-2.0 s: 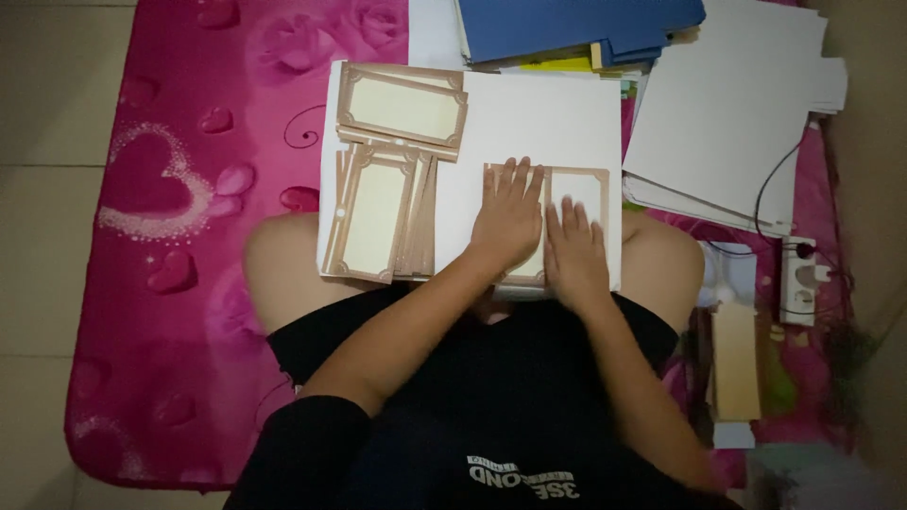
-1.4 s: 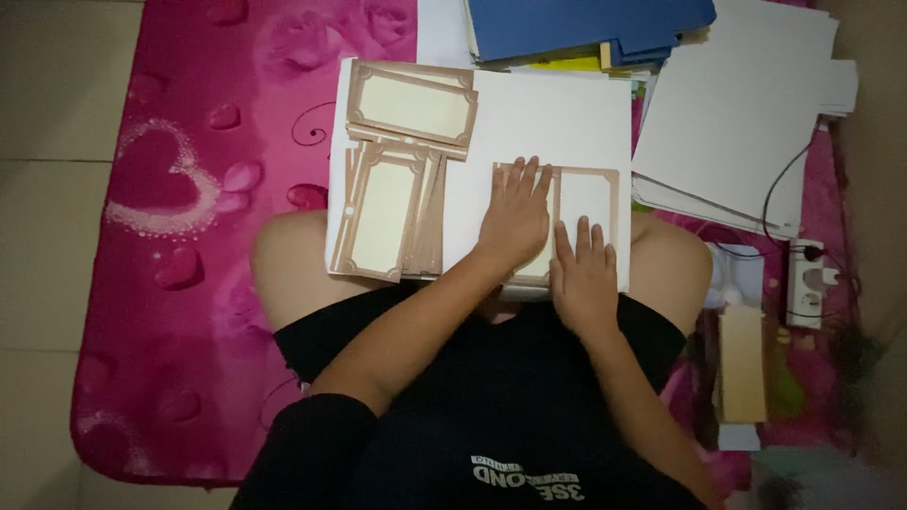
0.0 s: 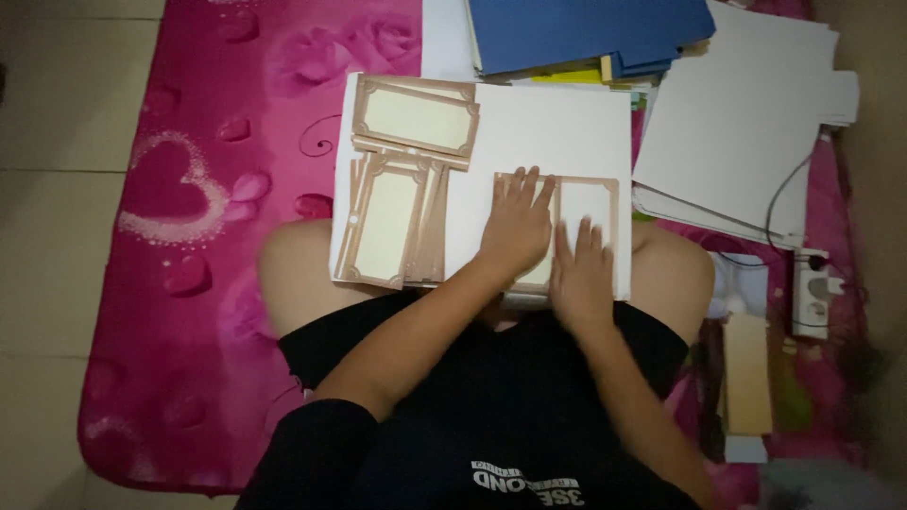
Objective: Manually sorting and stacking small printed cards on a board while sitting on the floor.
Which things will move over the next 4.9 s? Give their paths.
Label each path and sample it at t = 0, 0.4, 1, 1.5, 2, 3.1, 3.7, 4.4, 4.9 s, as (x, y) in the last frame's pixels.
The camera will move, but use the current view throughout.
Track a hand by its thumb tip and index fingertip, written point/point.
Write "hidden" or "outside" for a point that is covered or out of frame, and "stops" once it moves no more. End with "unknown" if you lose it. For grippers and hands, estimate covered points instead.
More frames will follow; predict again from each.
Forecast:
right hand: (556, 257)/(558, 222) (554, 224)/(559, 191) (560, 268)/(548, 227) (561, 276)/(549, 239) (561, 227)/(549, 189) (561, 266)/(552, 227) (564, 263)/(563, 228) (566, 268)/(566, 230) (566, 209)/(564, 176)

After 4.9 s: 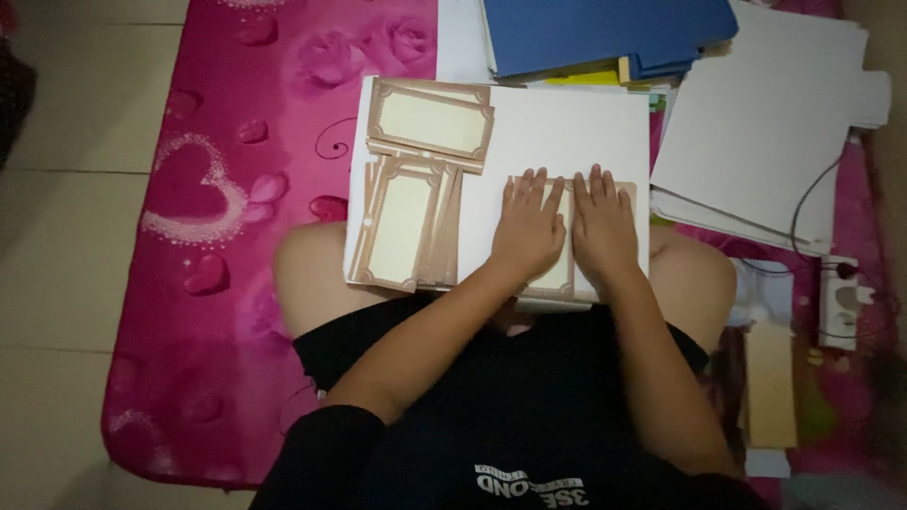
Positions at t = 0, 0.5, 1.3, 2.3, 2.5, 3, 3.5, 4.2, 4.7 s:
brown-bordered cream card: (540, 238) (540, 236) (541, 241) (424, 226) stops
brown-bordered cream card: (585, 239) (585, 239) (585, 239) (585, 239) (585, 239) (561, 235) (565, 231) (561, 229) (553, 229)
left hand: (558, 215)/(559, 183) (561, 218)/(560, 182) (573, 270)/(581, 235) (429, 300)/(446, 268) (483, 301)/(507, 269) (561, 247)/(573, 215) (573, 238)/(568, 223) (579, 239)/(566, 224) (569, 234)/(570, 214)
right hand: (579, 211)/(577, 176) (575, 245)/(577, 211) (590, 223)/(590, 188) (603, 215)/(599, 185) (599, 214)/(599, 185) (593, 265)/(619, 241) (579, 281)/(605, 245) (672, 265)/(640, 248) (588, 266)/(597, 235)

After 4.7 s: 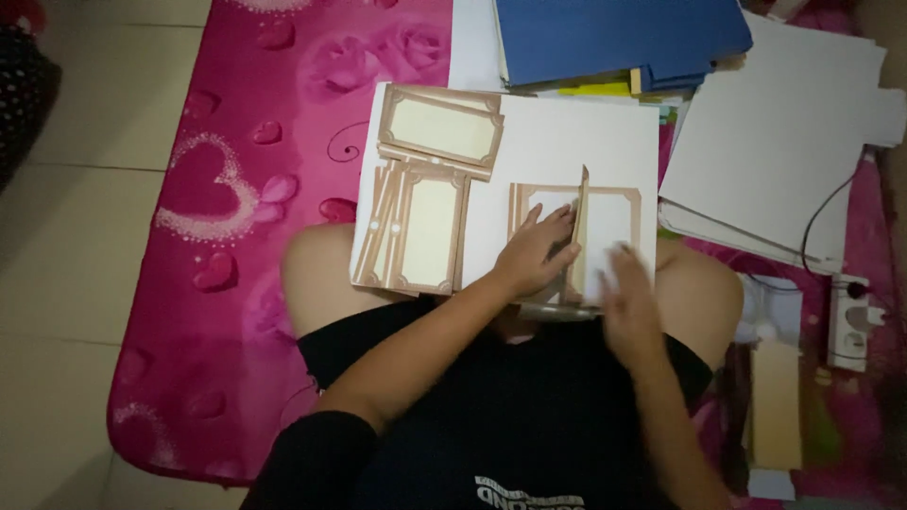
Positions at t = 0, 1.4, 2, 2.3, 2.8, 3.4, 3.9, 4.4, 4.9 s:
brown-bordered cream card: (565, 244) (542, 244) (541, 243) (541, 244) (542, 242) (569, 235) (563, 235) (552, 233) (557, 239)
left hand: (581, 248)/(582, 228) (560, 236)/(567, 195) (561, 232)/(565, 194) (558, 232)/(563, 195) (563, 232)/(567, 194) (588, 211)/(576, 176) (588, 217)/(580, 182) (579, 221)/(581, 184) (578, 226)/(582, 184)
right hand: (600, 281)/(609, 250) (576, 230)/(576, 198) (577, 262)/(582, 226) (576, 221)/(576, 190) (581, 237)/(583, 201) (613, 248)/(606, 215) (604, 247)/(598, 211) (588, 270)/(589, 232) (593, 275)/(583, 237)

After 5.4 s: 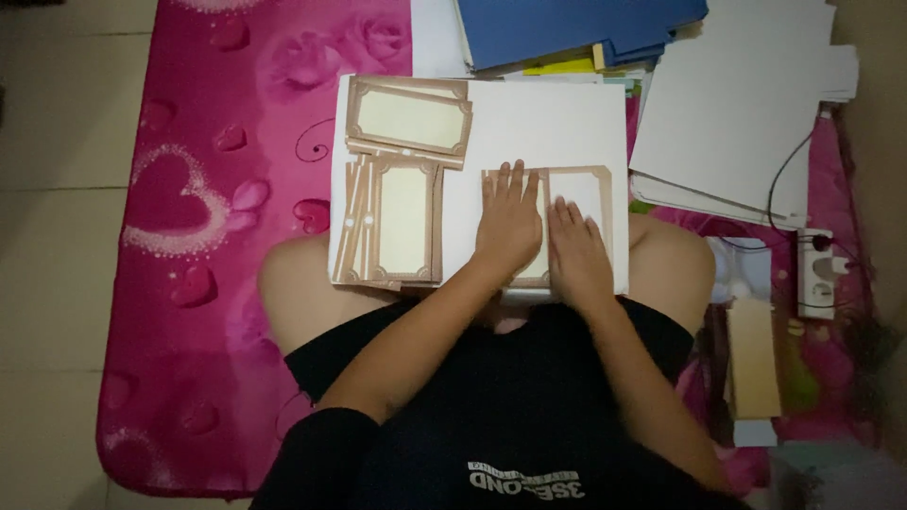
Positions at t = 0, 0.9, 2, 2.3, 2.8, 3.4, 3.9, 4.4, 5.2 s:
left hand: (530, 209)/(535, 173) (532, 205)/(530, 172) (535, 209)/(534, 169) (531, 208)/(532, 172) (531, 208)/(531, 174) (531, 207)/(533, 173) (530, 207)/(533, 174) (540, 210)/(541, 175) (542, 254)/(549, 219)
right hand: (553, 242)/(549, 206) (546, 220)/(545, 188) (557, 262)/(544, 224) (550, 237)/(549, 199) (555, 274)/(550, 235) (546, 235)/(538, 200) (543, 196)/(546, 163) (555, 266)/(554, 230) (550, 204)/(542, 170)

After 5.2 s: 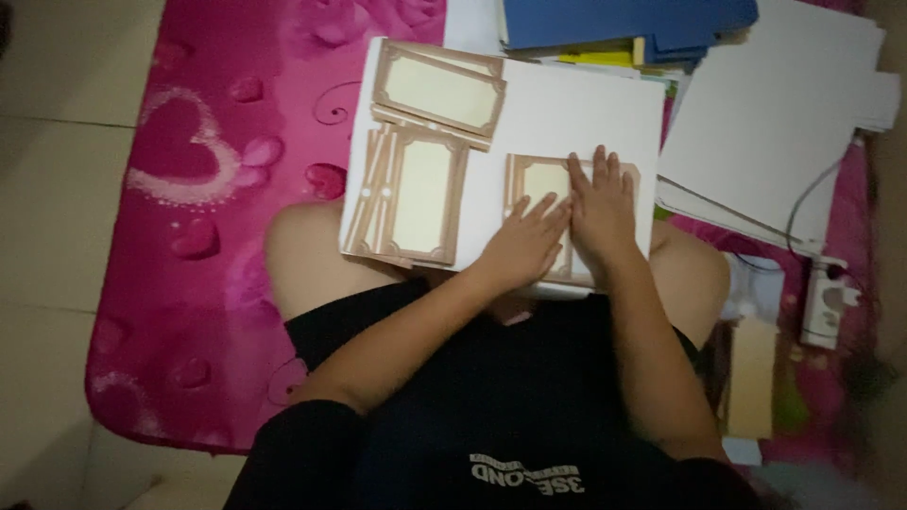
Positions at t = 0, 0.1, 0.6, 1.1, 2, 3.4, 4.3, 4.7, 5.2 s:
brown-bordered cream card: (539, 218) (539, 218) (538, 223) (419, 193) (408, 196) stops
brown-bordered cream card: (585, 224) (585, 224) (585, 224) (585, 224) (576, 215) (572, 213) (543, 215) stops
left hand: (560, 244)/(571, 209) (562, 246)/(577, 215) (528, 283)/(573, 241) (427, 250)/(451, 227) (559, 228)/(552, 192) (578, 227)/(571, 218) (566, 220)/(579, 190) (572, 203)/(582, 168) (562, 192)/(566, 159)
right hand: (574, 193)/(570, 156) (575, 191)/(574, 158) (593, 235)/(593, 201) (595, 236)/(596, 202) (604, 235)/(634, 194) (582, 245)/(587, 207) (575, 253)/(571, 213) (580, 252)/(580, 212) (577, 207)/(581, 168)

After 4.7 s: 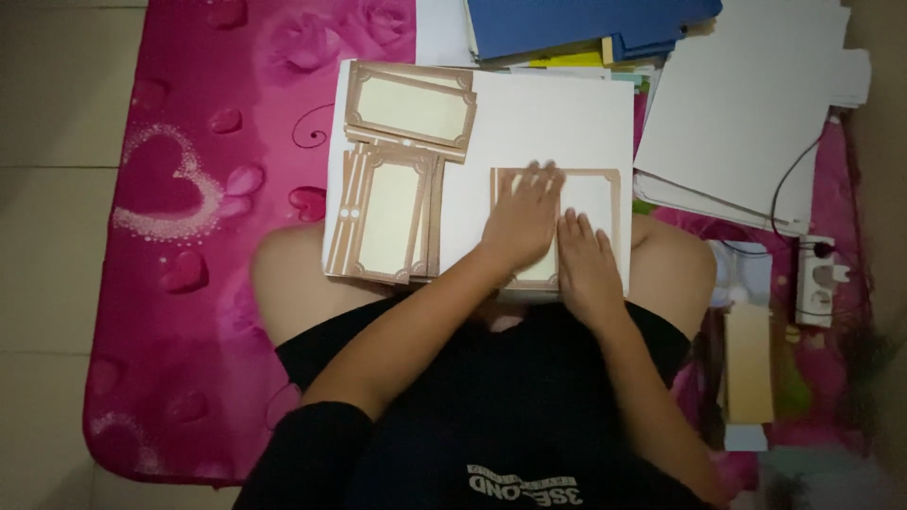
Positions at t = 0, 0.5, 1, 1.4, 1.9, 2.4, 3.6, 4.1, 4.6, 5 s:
left hand: (552, 209)/(560, 174) (541, 199)/(544, 166) (539, 198)/(546, 164) (543, 198)/(547, 166) (543, 199)/(544, 165) (540, 200)/(544, 165) (543, 205)/(549, 169) (545, 203)/(547, 165) (552, 203)/(553, 166) (546, 197)/(541, 164)
right hand: (564, 257)/(561, 217) (558, 212)/(559, 173) (557, 245)/(558, 208) (560, 236)/(559, 198) (561, 206)/(559, 169) (563, 268)/(550, 229) (556, 246)/(558, 208) (557, 209)/(556, 170) (556, 249)/(558, 212) (555, 252)/(554, 216)

